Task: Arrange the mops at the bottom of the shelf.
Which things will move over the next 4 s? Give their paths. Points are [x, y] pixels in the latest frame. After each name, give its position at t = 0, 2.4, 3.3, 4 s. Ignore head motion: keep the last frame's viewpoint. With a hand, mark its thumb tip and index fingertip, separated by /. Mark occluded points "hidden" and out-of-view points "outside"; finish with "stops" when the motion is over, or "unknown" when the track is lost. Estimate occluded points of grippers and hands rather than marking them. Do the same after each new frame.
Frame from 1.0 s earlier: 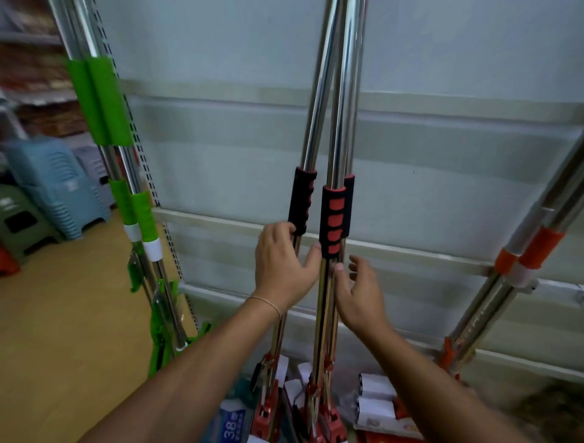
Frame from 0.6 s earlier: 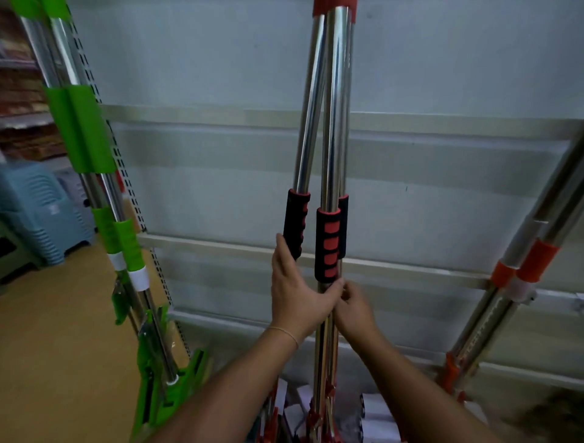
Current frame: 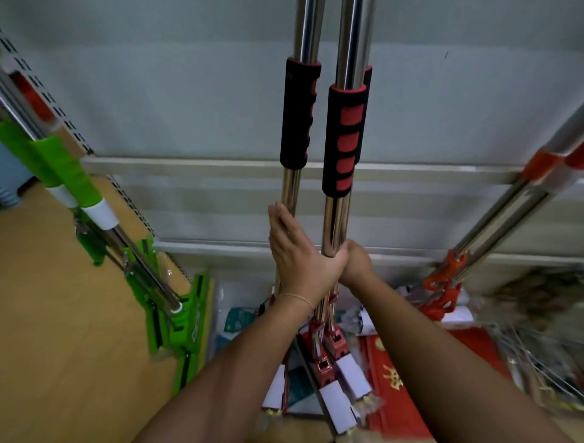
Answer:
steel mop with black and red grip: [344, 215] [308, 293] [295, 273] [306, 276]
steel mop with black and red grip: [290, 192] [276, 230] [285, 232] [306, 205]
steel mop with black and red grip: [332, 219] [308, 238] [318, 237] [332, 231]
left hand: [349, 244]/[279, 201] [296, 336]/[267, 310] [299, 328]/[270, 301] [322, 331]/[281, 296]
right hand: [327, 253]/[329, 247] [295, 296]/[295, 294] [290, 280]/[297, 281] [308, 360]/[306, 361]

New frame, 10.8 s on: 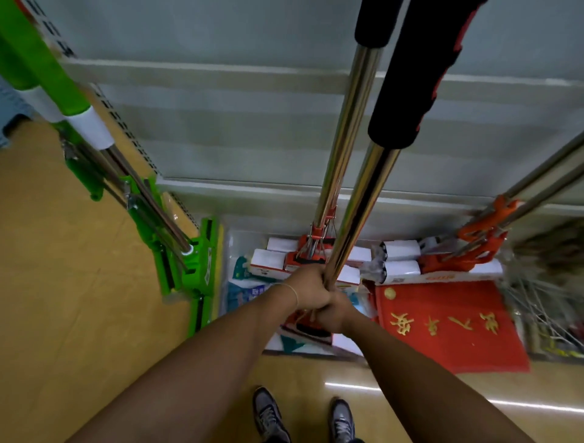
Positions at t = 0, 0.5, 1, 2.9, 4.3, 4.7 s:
steel mop with black and red grip: [369, 187] [353, 171] [354, 160] [375, 118] [384, 114] [388, 107]
left hand: [337, 297]/[338, 294] [331, 262]/[329, 252] [353, 232]/[344, 217] [375, 140]/[360, 134] [401, 148]/[370, 101] [403, 151]/[375, 91]
right hand: [310, 310]/[309, 305] [306, 280]/[306, 283] [328, 251]/[323, 245] [337, 191]/[335, 191] unknown

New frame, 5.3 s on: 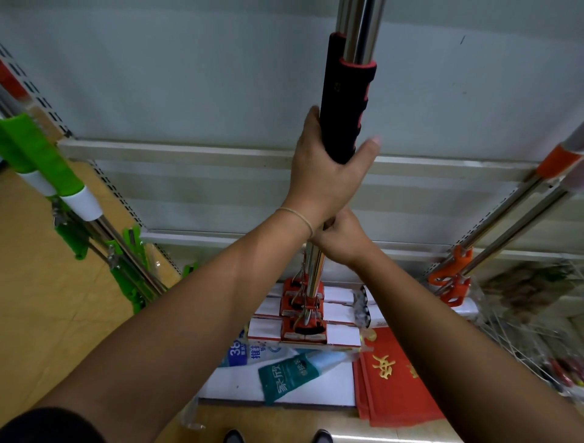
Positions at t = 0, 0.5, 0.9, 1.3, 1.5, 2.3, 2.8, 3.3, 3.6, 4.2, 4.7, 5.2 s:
steel mop with black and red grip: [330, 187] [331, 179] [329, 186] [330, 197] stops
green sponge mop: [16, 155] [16, 155] [16, 155] [16, 155] [16, 155] [16, 155] [16, 155] [16, 155] outside [39, 137] [78, 137] [88, 152]
green sponge mop: [46, 157] [46, 157] [46, 157] [46, 157] [46, 157] [46, 157] [46, 157] [46, 157] [46, 158] [76, 159] [107, 160] [119, 161]
left hand: [371, 141]/[339, 125] [355, 127]/[342, 122] [367, 139]/[334, 114] [349, 197]/[301, 147] [323, 227]/[293, 189] [265, 281]/[256, 254] [167, 299]/[160, 278] [55, 273]/[62, 257] [15, 250]/[25, 225] [51, 203]/[47, 188] [89, 218]/[84, 196] [95, 237]/[89, 224]
right hand: [298, 229]/[314, 216] [305, 211]/[312, 215] [295, 222]/[310, 207] [299, 242]/[337, 204] [305, 257]/[336, 235] [287, 302]/[291, 307] [201, 320]/[220, 300] [91, 286]/[120, 272] [55, 257]/[83, 242] [70, 243]/[96, 228] [107, 263]/[122, 253] [111, 264]/[128, 257]

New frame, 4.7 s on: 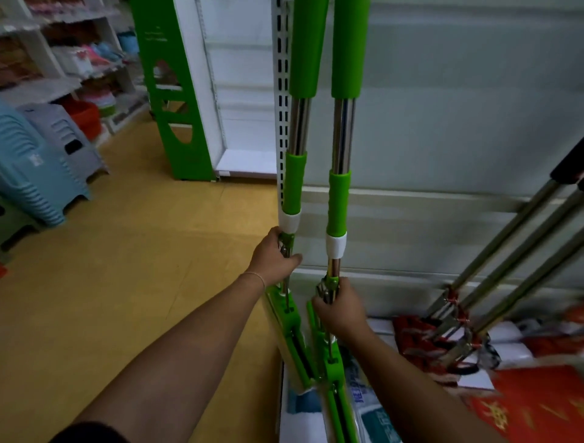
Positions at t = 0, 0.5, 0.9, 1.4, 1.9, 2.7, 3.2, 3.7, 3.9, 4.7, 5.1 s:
green sponge mop: [294, 183] [304, 196] [304, 202] [273, 203] [274, 206] [280, 205] [284, 205] [296, 205] [296, 204] [303, 203] [303, 201]
green sponge mop: [339, 204] [343, 204] [333, 204] [310, 194] [309, 186] [306, 177] [305, 177] [313, 180] [312, 180] [306, 170] [306, 170]
left hand: [302, 254]/[289, 234] [306, 273]/[295, 261] [296, 285]/[291, 278] [266, 287]/[258, 281] [268, 291]/[259, 287] [274, 286]/[264, 280] [278, 286]/[269, 281] [290, 285]/[282, 283] [292, 283]/[283, 282] [302, 297]/[292, 273] [301, 289]/[295, 278]
right hand: [316, 298]/[326, 288] [313, 299]/[324, 292] [307, 305]/[316, 299] [294, 295]/[292, 282] [295, 279]/[296, 265] [300, 221]/[297, 229] [300, 208]/[312, 213] [306, 147]/[306, 150] [305, 149]/[304, 158] [295, 291]/[301, 271] [277, 318]/[286, 294]

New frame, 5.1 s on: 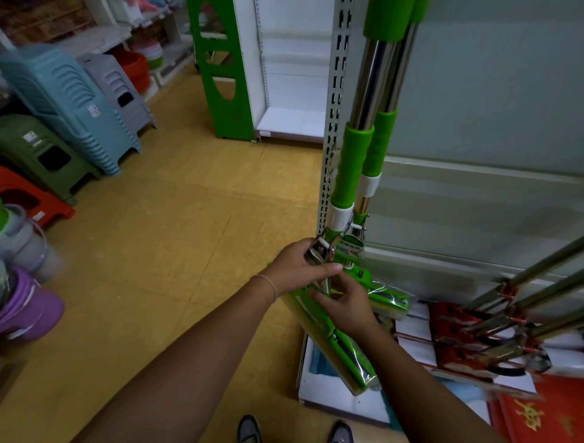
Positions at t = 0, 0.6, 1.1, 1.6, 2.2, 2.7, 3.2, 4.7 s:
green sponge mop: [351, 168] [361, 166] [359, 160] [372, 157] [372, 153] [373, 144] stops
green sponge mop: [378, 144] [378, 144] [378, 144] [378, 144] [378, 144] [371, 117] hidden hidden
left hand: [339, 265]/[333, 252] [365, 264]/[346, 252] [359, 235]/[335, 203] [371, 196]/[359, 195] [374, 189]/[360, 188] [391, 157]/[378, 129] [373, 150]/[377, 135] [385, 133]/[380, 92]
right hand: [310, 291]/[322, 267] [337, 290]/[334, 275] [331, 275]/[337, 247] [336, 237]/[357, 218] [337, 232]/[348, 226] [394, 127]/[401, 115] [383, 73]/[394, 53] [388, 47]/[407, 20]

